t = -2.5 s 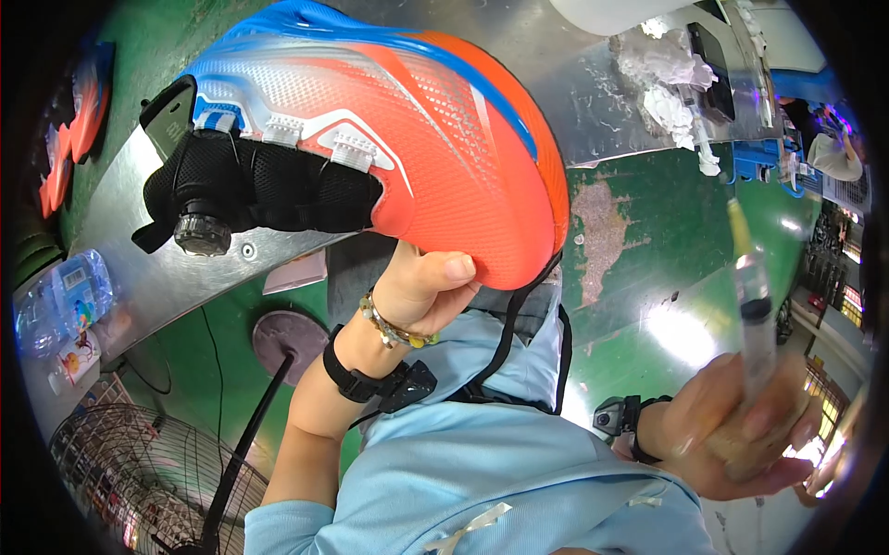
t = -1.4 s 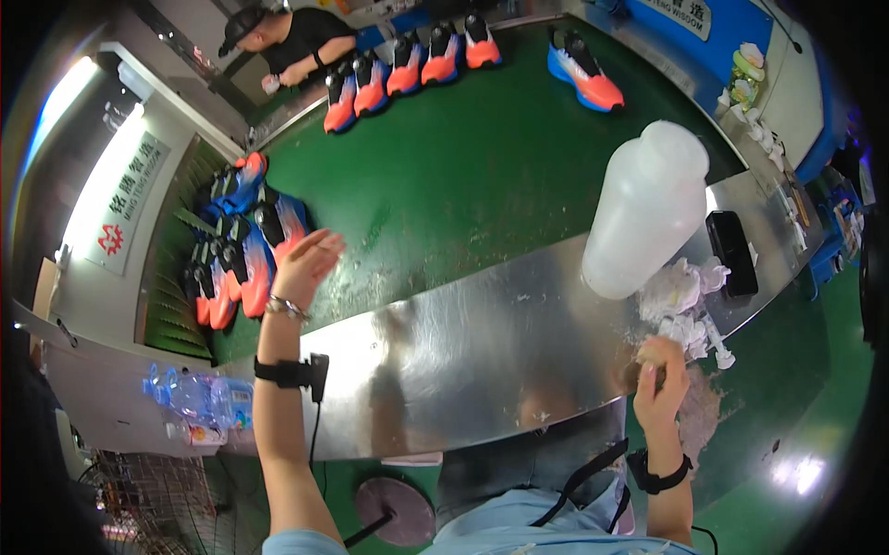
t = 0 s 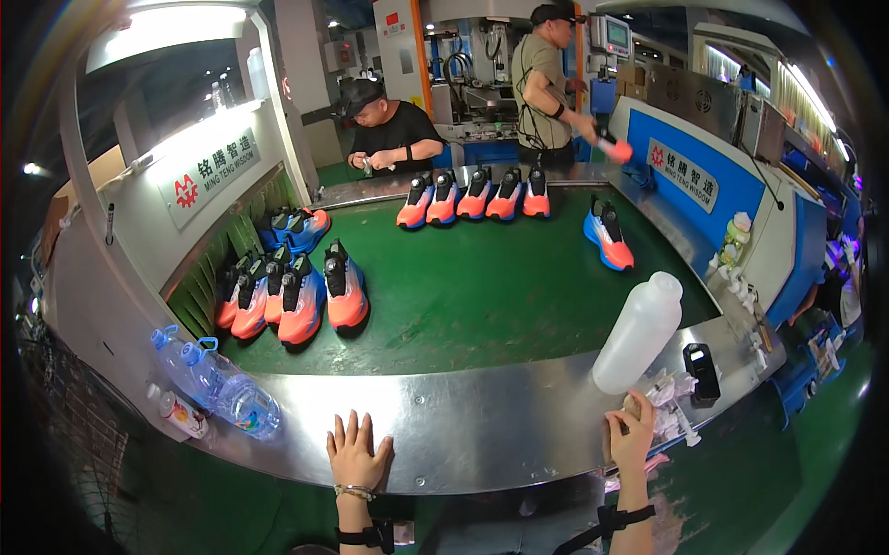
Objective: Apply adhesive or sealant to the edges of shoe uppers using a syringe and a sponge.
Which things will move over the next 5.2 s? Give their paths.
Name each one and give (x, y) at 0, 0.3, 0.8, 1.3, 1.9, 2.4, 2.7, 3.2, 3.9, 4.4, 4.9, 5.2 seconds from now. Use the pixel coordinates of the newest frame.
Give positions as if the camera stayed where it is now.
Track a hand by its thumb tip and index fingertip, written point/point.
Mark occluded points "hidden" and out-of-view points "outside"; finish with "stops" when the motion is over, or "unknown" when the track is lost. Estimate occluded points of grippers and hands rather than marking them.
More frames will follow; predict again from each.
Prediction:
orange and blue sneaker: (608, 236) (608, 236) (608, 236) (608, 236) (608, 236) (591, 256) (516, 379) (417, 484) (612, 429) (611, 410) (586, 399) (557, 399)
clear syringe with sponge pad: (628, 409) (629, 412) (630, 412) (634, 404) (627, 429) (630, 429) (635, 421) (644, 426) (672, 446) (645, 437) (642, 437) (617, 432)
right hand: (613, 419)/(617, 417) (617, 415)/(621, 414) (621, 413)/(625, 412) (621, 410)/(622, 403) (606, 434)/(629, 415) (605, 433)/(628, 419) (614, 427)/(636, 412) (645, 430)/(649, 415) (764, 439)/(723, 429) (738, 425)/(709, 422) (727, 420)/(715, 414) (695, 411)/(670, 419)

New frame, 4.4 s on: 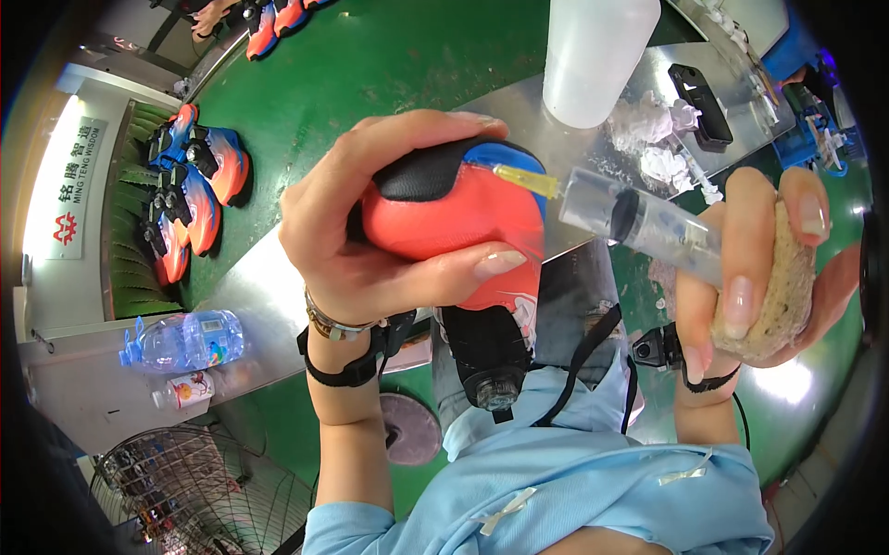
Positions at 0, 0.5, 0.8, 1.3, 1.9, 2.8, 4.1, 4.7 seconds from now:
orange and blue sneaker: (472, 250) (465, 204) (429, 198) (404, 203) (403, 230) (402, 274) (465, 268) (484, 238)
clear syringe with sponge pad: (660, 232) (650, 214) (600, 206) (539, 246) (556, 278) (514, 257) (617, 341) (656, 316)
left hand: (500, 258)/(438, 111) (496, 282)/(434, 80) (423, 235)/(367, 71) (325, 132)/(282, 94) (266, 144)/(247, 123) (316, 345)/(324, 330) (503, 338)/(535, 274) (541, 275)/(568, 221)
right hand: (847, 259)/(807, 234) (808, 216)/(789, 196) (743, 175)/(702, 187) (679, 219)/(577, 249) (638, 277)/(577, 298) (574, 254)/(526, 252) (749, 382)/(682, 349) (753, 376)/(704, 345)

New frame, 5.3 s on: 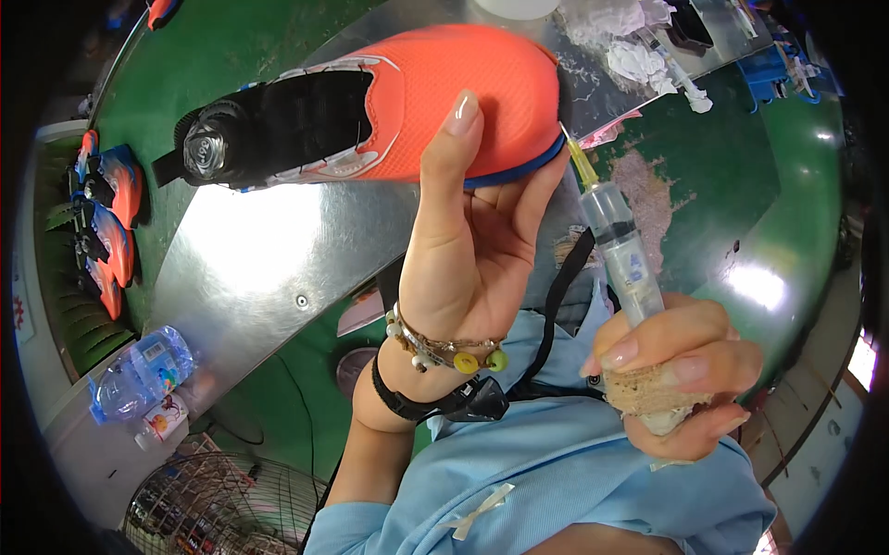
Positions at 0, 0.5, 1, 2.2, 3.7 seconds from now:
orange and blue sneaker: (382, 114) (385, 86) (127, 154) stops
clear syringe with sponge pad: (625, 261) (666, 253) (667, 71) (651, 57) (686, 101)
left hand: (454, 111)/(491, 106) (442, 97)/(478, 96) (130, 197)/(151, 177) outside (200, 63)/(188, 59)
right hand: (729, 447)/(680, 369) (733, 415)/(713, 346) (670, 124)/(703, 80) (658, 98)/(642, 59) (760, 156)/(685, 102)

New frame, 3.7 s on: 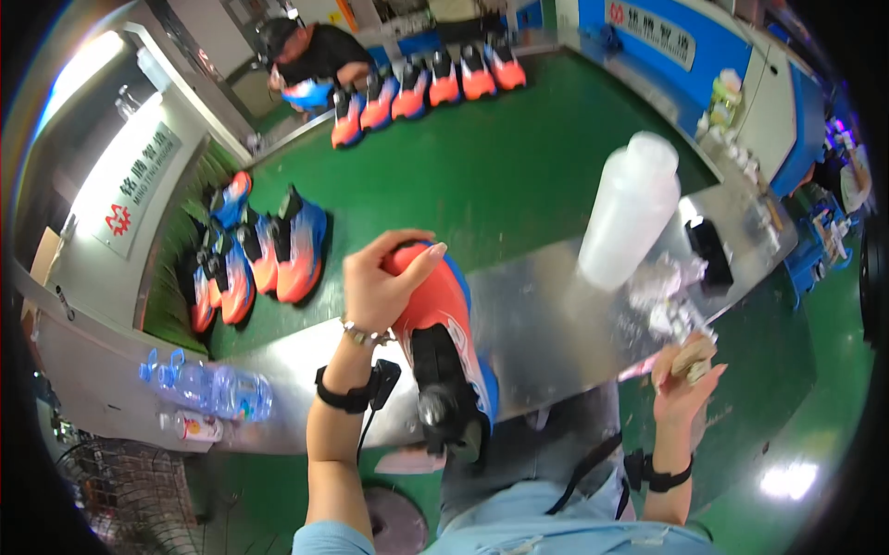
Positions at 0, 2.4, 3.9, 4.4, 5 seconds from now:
orange and blue sneaker: (442, 347) (385, 381) (437, 426) (438, 419) (469, 393)
clear syringe with sponge pad: (686, 344) (509, 424) (497, 420) (526, 453) (589, 446)
left hand: (442, 258)/(428, 243) (289, 275)/(307, 255) (441, 507)/(448, 468) (463, 502)/(488, 454) (497, 441)/(524, 387)
right hand: (727, 370)/(687, 344) (554, 461)/(526, 445) (545, 399)/(505, 426) (587, 442)/(551, 473) (660, 493)/(614, 480)

